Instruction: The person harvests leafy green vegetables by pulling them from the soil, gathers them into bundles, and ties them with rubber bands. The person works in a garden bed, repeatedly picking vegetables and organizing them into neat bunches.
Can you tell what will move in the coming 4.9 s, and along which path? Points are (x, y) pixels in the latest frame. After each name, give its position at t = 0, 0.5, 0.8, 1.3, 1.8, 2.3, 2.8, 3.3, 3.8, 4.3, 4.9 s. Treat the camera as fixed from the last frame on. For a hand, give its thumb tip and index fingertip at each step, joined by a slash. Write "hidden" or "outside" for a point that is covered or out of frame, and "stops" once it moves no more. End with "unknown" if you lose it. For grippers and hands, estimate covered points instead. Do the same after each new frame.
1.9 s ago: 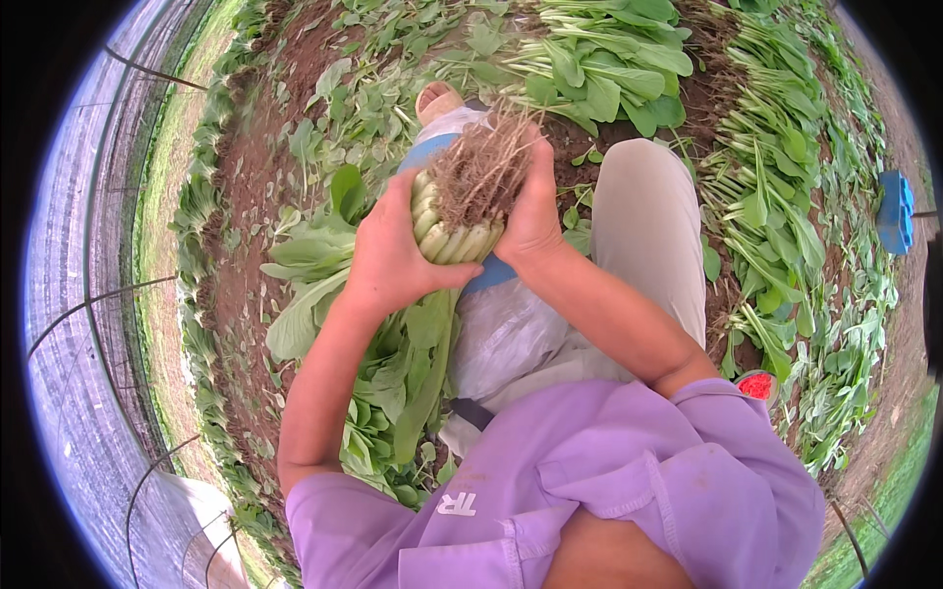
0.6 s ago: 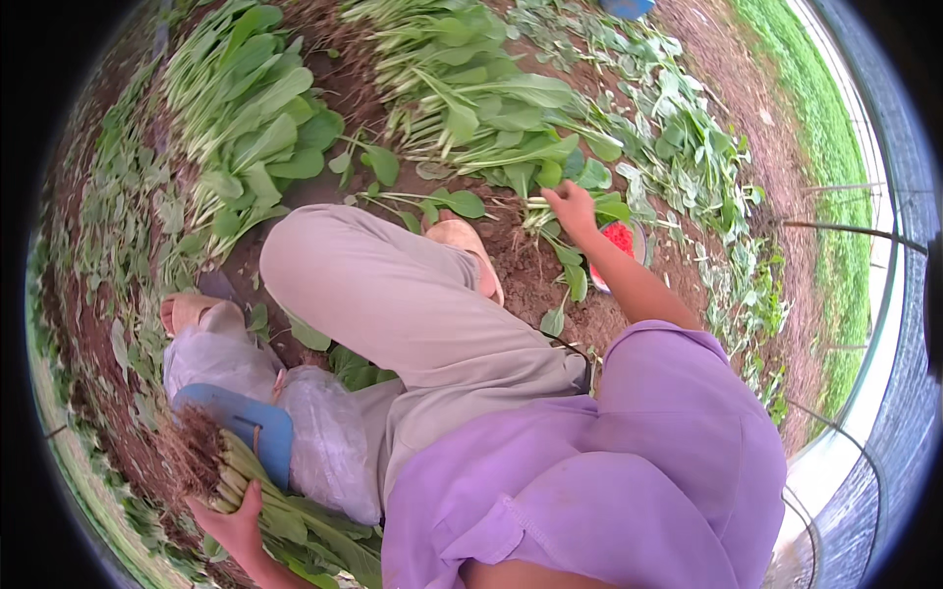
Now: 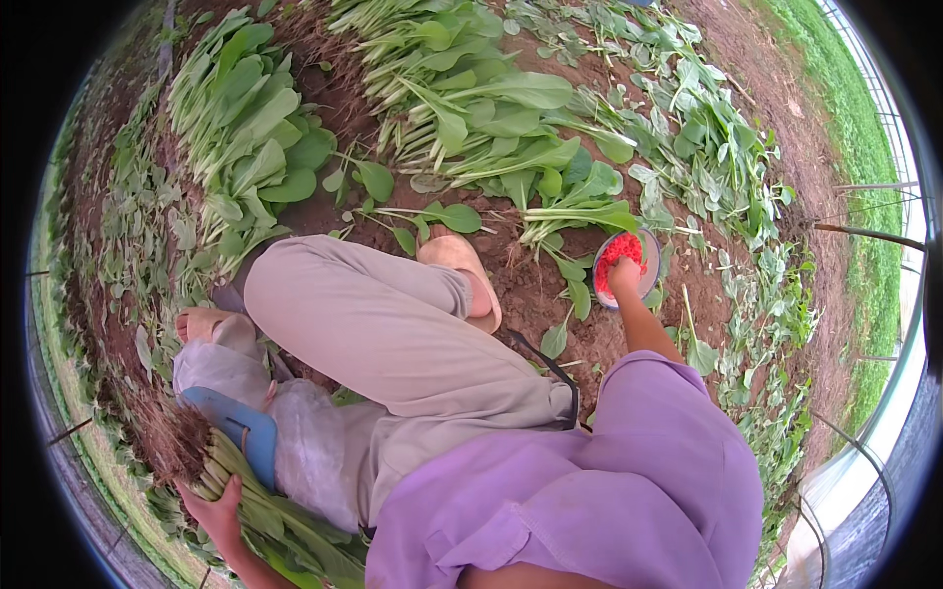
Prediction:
large bundle of leafy greens with roots: (258, 508) (253, 503) (231, 489) (227, 478) (224, 476) (228, 486) (222, 488) (225, 474) (227, 469) (231, 496) (218, 492)
red rubber band: hidden hidden (501, 258) (180, 263) (143, 376) (186, 473) (181, 435) (207, 491) (235, 455) (249, 493) (201, 472)
left hand: (228, 475)/(175, 464) (241, 484)/(193, 464) (242, 485)/(189, 458) (253, 488)/(201, 464) (254, 490)/(197, 464) (251, 494)/(193, 470) (245, 492)/(195, 470) (243, 478)/(197, 456) (248, 477)/(195, 454) (260, 499)/(201, 470) (224, 489)/(182, 464)
right hand: (608, 268)/(614, 264) (615, 242)/(619, 236) (500, 259)/(495, 248) (179, 257)/(173, 249) (129, 390)/(133, 387) (186, 488)/(158, 458) (166, 424)/(168, 413) (271, 489)/(229, 496) (245, 400)/(219, 415) (250, 443)/(238, 456) (234, 466)/(219, 462)

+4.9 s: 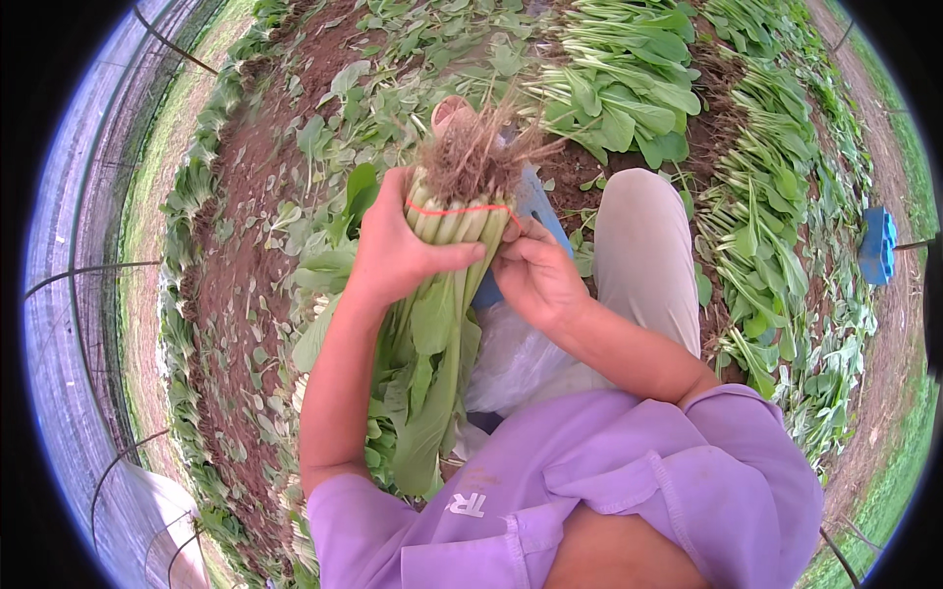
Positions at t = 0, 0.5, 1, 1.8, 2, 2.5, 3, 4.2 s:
large bundle of leafy greens with roots: (446, 243) (482, 251) (481, 284) (466, 284) (462, 285) (450, 281) (283, 395) (305, 353)
red rubber band: (457, 209) (501, 204) (512, 202) (496, 220) (502, 235) (462, 256) (256, 369) (271, 316)
left hand: (480, 251)/(428, 178) (514, 228)/(463, 158) (523, 260)/(477, 156) (485, 241)/(479, 199) (484, 239)/(462, 214) (470, 284)/(443, 194) (259, 395)/(259, 320) (271, 342)/(266, 285)
right hand: (508, 250)/(512, 231) (543, 251)/(545, 237) (536, 229)/(544, 216) (518, 252)/(533, 248) (516, 253)/(529, 247) (511, 241)/(503, 219) (274, 358)/(254, 317) (280, 324)/(282, 292)

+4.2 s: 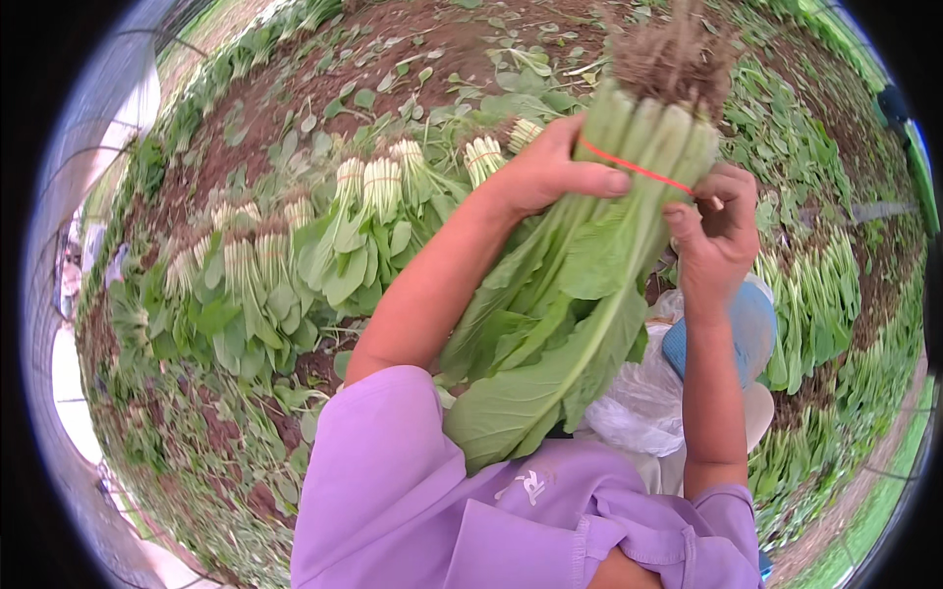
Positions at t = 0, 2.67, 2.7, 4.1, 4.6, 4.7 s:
small bunch of leafy greens: hidden hidden hidden (712, 525) (662, 525) (677, 528)
left hand: (624, 186)/(634, 133) (750, 429)/(741, 430) (751, 430)/(742, 429) (738, 464)/(735, 466) (712, 471)/(703, 473) (707, 477)/(699, 478)
right hand: (658, 199)/(692, 193) (736, 467)/(738, 470) (735, 467)/(737, 470) (738, 524)/(747, 522) (641, 516)/(650, 516) (656, 520)/(664, 521)

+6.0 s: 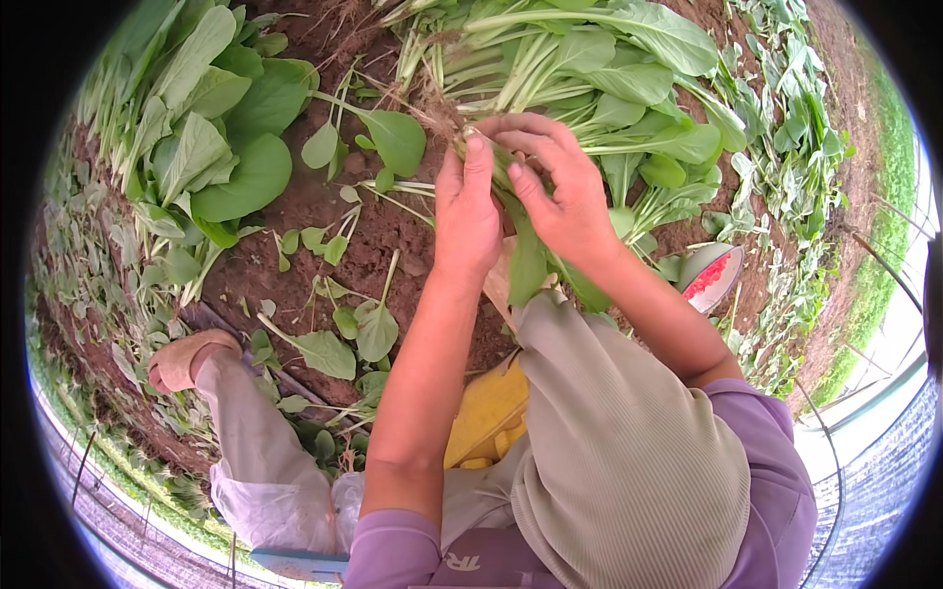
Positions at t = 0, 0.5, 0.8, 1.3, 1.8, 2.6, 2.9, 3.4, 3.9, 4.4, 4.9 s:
small bunch of leafy greens: (508, 191) (520, 193) (431, 195) (445, 244) (464, 233) (486, 246) (479, 228) (466, 231) (462, 229) (459, 232) (455, 232)
single leafy green stalk: hidden hidden hidden hidden (623, 192) (630, 189) (526, 197) (495, 197) (503, 197) (495, 210) (497, 217)
left hand: (467, 135)/(501, 121) (463, 120)/(512, 113) (338, 134)/(372, 112) (410, 154)/(438, 143) (447, 146)/(453, 145) (485, 153)/(480, 145) (433, 143)/(458, 148) (386, 142)/(448, 135) (424, 141)/(444, 131) (434, 149)/(446, 146) (437, 151)/(436, 142)
right hand: (513, 172)/(504, 139) (506, 145)/(485, 150) (601, 175)/(594, 158) (638, 237)/(628, 216) (605, 187)/(600, 172) (579, 169)/(584, 170) (486, 179)/(496, 174) (461, 193)/(470, 178) (462, 173)/(459, 163) (465, 167)/(456, 164) (461, 172)/(452, 173)

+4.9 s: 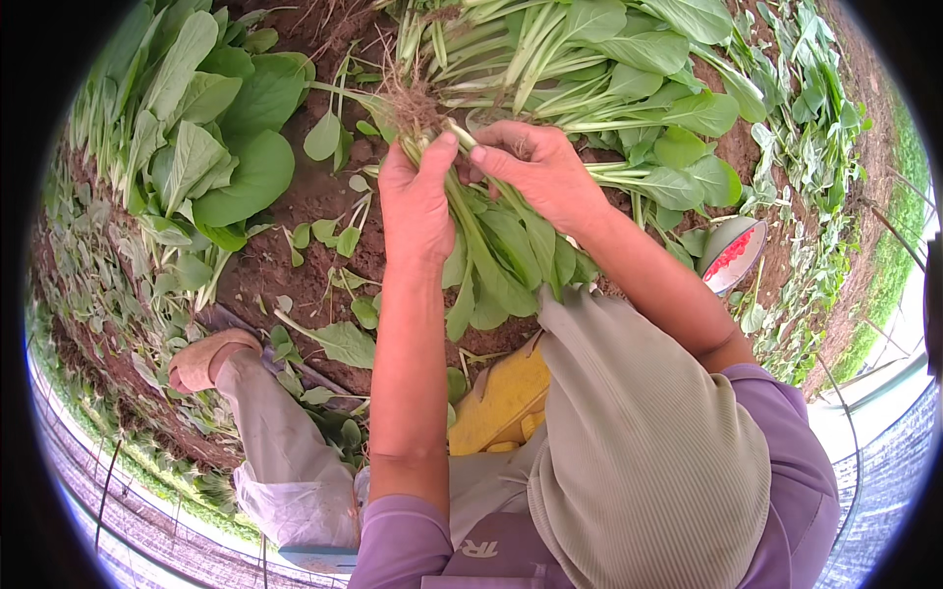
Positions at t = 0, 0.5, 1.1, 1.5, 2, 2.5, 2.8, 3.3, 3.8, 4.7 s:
small bunch of leafy greens: (471, 218) (472, 220) (458, 224) (446, 224) (446, 222) (450, 226) (430, 237) (435, 254) (485, 244) (495, 231)
single leafy green stalk: (516, 199) (516, 200) (537, 201) (519, 196) (495, 163) (525, 205) (784, 99) hidden hidden hidden
leafy green plant with roots: (651, 181) (651, 181) (651, 181) (651, 181) (651, 181) (651, 181) (651, 181) (641, 178) (572, 206) (580, 232)
left hand: (447, 133)/(445, 124) (444, 131)/(441, 129) (437, 139)/(435, 133) (453, 144)/(438, 130) (454, 151)/(434, 133) (459, 154)/(442, 136) (408, 157)/(414, 152) (442, 173)/(446, 161) (508, 171)/(499, 163) (502, 153)/(488, 134)
right hand: (474, 154)/(465, 154) (473, 156)/(462, 159) (491, 152)/(485, 170) (473, 158)/(475, 145) (479, 163)/(496, 144) (492, 156)/(500, 153) (802, 83)/(808, 71) (611, 176)/(612, 158) (543, 163)/(533, 153) (512, 187)/(512, 172)

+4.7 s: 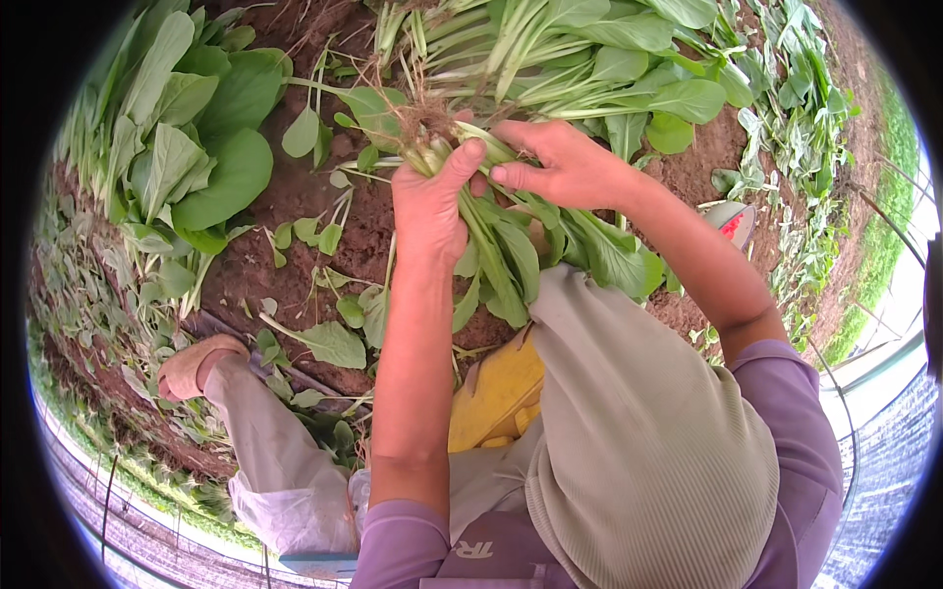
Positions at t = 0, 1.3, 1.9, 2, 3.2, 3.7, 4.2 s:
small bunch of leafy greens: (479, 221) (465, 301) (377, 402) (370, 410) (370, 468) (308, 331) (321, 289)
long-stemmed leafy green plants: hidden (455, 166) (433, 177) (430, 192) (405, 129) (381, 192) (426, 191)
left hand: (483, 140)/(469, 123) (389, 409)/(391, 340) (306, 536)/(303, 503) (314, 543)/(313, 515) outside (271, 315)/(265, 243) (312, 258)/(312, 200)
right hand: (495, 176)/(495, 160) (486, 179)/(483, 170) (447, 169)/(447, 157) (440, 192)/(439, 181) (388, 64)/(373, 71) (399, 214)/(415, 238) (467, 209)/(485, 251)

